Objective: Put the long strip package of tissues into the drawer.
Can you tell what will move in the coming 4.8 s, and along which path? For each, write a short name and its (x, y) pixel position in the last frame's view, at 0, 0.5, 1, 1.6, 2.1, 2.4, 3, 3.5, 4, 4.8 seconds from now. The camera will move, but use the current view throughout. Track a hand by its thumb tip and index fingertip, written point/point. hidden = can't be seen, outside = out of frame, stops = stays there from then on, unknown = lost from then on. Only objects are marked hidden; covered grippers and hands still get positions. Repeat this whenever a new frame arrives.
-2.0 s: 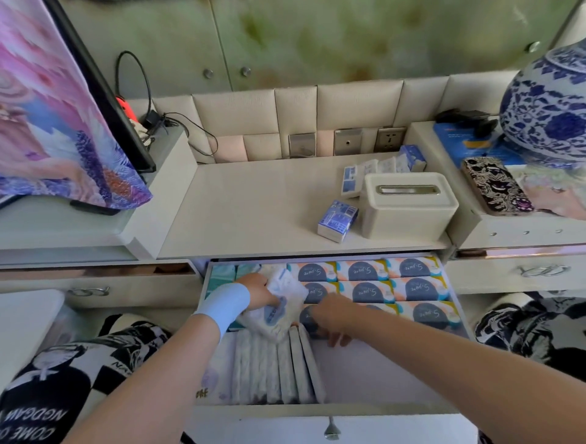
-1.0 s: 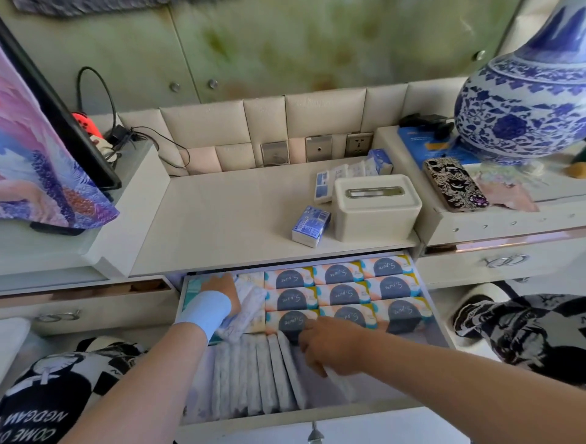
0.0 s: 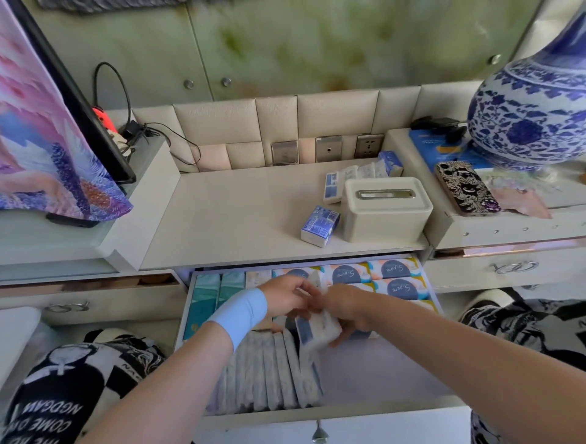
white flat tissue pack: (318, 331) (345, 366) (311, 368) (308, 370) (311, 365) stops
white flat tissue pack: (372, 170) (372, 170) (372, 170) (372, 170) (372, 170) (357, 170) (332, 169) (250, 209) (263, 276) (262, 309)
white flat tissue pack: (349, 176) (349, 176) (349, 176) (349, 176) (349, 176) (341, 175) (326, 175) (243, 211) (253, 275) (252, 309)
white flat tissue pack: (332, 186) (332, 186) (332, 186) (332, 186) (332, 186) (332, 186) (319, 184) (235, 220) (247, 278) (248, 307)
left hand: (306, 307)/(316, 301) (313, 344)/(309, 328) (287, 347)/(289, 318) (283, 340)/(276, 319) (311, 232)/(305, 213) (335, 171)/(340, 163) (325, 177)/(320, 160) (259, 194)/(249, 195) (258, 267)/(253, 252) (253, 310)/(241, 304)
right hand: (302, 303)/(312, 314) (341, 353)/(351, 352) (319, 365)/(310, 360) (311, 353)/(311, 349) (341, 213)/(332, 213) (373, 172)/(369, 167) (332, 169)/(331, 159) (257, 207)/(253, 188) (275, 275)/(276, 249) (282, 314)/(280, 288)

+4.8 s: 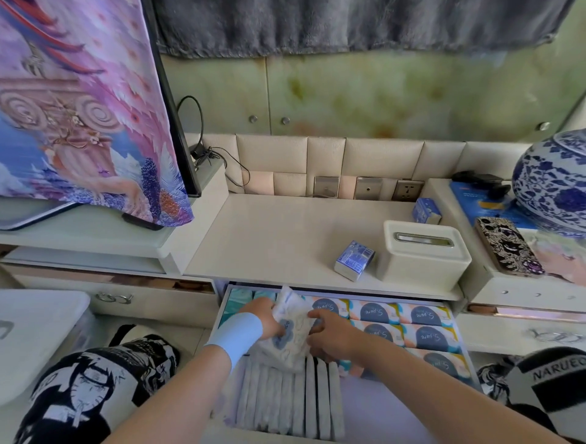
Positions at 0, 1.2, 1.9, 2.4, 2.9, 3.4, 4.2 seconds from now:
white flat tissue pack: (291, 331) (388, 408) (342, 397) (345, 402) stops
white flat tissue pack: (282, 330) (286, 340) (300, 343) (368, 350) (363, 409) (350, 400) (354, 405)
white flat tissue pack: (275, 328) hidden hidden (287, 320) (271, 325) (278, 330) (366, 344)
left hand: (283, 331)/(273, 323) (294, 326)/(291, 303) (304, 338)/(284, 324) (347, 331)/(351, 327) (279, 326)/(291, 296) (276, 340)/(245, 297) (356, 316)/(360, 325)
right hand: (310, 340)/(310, 314) (382, 391)/(385, 380) (347, 354)/(348, 361) (367, 334)/(369, 335) (358, 393)/(360, 394) (351, 355)/(355, 351) (366, 325)/(367, 330)

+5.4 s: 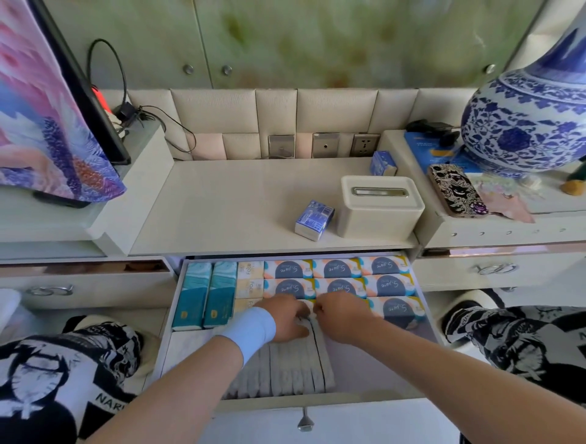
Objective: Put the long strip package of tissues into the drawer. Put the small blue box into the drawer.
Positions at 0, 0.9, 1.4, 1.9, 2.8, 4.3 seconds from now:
small blue box: (383, 164) (381, 152) (371, 159) (328, 147) (323, 275) (373, 346)
small blue box: (314, 221) (319, 202) (318, 188) (299, 210) (287, 297) (279, 301)
left hand: (307, 328)/(307, 314) (316, 215)/(324, 188) (320, 193)/(324, 176) (300, 218)/(300, 188) (286, 289)/(287, 280) (285, 299)/(274, 268)
right hand: (322, 308)/(321, 307) (373, 167)/(376, 163) (374, 166)/(377, 159) (337, 151)/(335, 129) (332, 259)/(329, 267) (372, 338)/(372, 320)

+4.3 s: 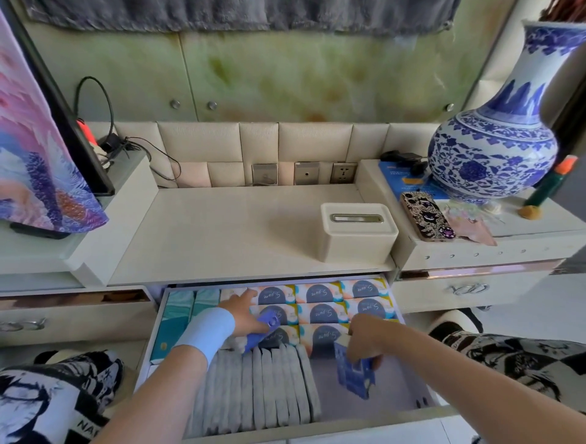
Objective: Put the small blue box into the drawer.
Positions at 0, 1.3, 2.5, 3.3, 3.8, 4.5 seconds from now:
small blue box: (354, 371) (327, 397) (327, 397) (327, 397) (315, 400) (307, 402)
small blue box: (262, 329) (318, 319) (325, 352) (321, 355) (312, 362) (303, 363)
left hand: (267, 326)/(256, 294) (322, 310)/(311, 299) (320, 389)/(310, 359) (318, 378)/(324, 369) (312, 388)/(309, 336) (286, 381)/(276, 338)
right hand: (352, 363)/(353, 345) (333, 294)/(330, 301) (320, 360)/(325, 354) (310, 361)/(324, 356) (324, 379)/(309, 381) (313, 395)/(303, 376)

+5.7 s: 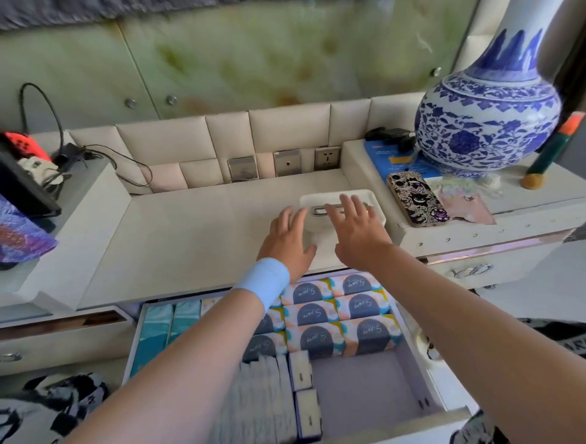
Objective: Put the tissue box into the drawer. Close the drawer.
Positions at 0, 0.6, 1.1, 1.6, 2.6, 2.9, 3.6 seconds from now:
cream plastic tissue box: (340, 222) (333, 248) (352, 335) (364, 379) (370, 398) (364, 382) (335, 295)
wide white drawer: (279, 380) (279, 380) (279, 380) (279, 380) (279, 380) (279, 380) (265, 317)
left hand: (313, 244)/(302, 206) (304, 263)/(292, 226) (320, 385)/(314, 354) (304, 413)/(310, 383) outside/(327, 373) outside/(314, 375) (231, 332)/(230, 351)
right hand: (341, 241)/(330, 203) (331, 269)/(321, 239) (371, 356)/(349, 308) (396, 395)/(367, 358) outside/(323, 380) outside/(315, 373) (318, 323)/(336, 334)

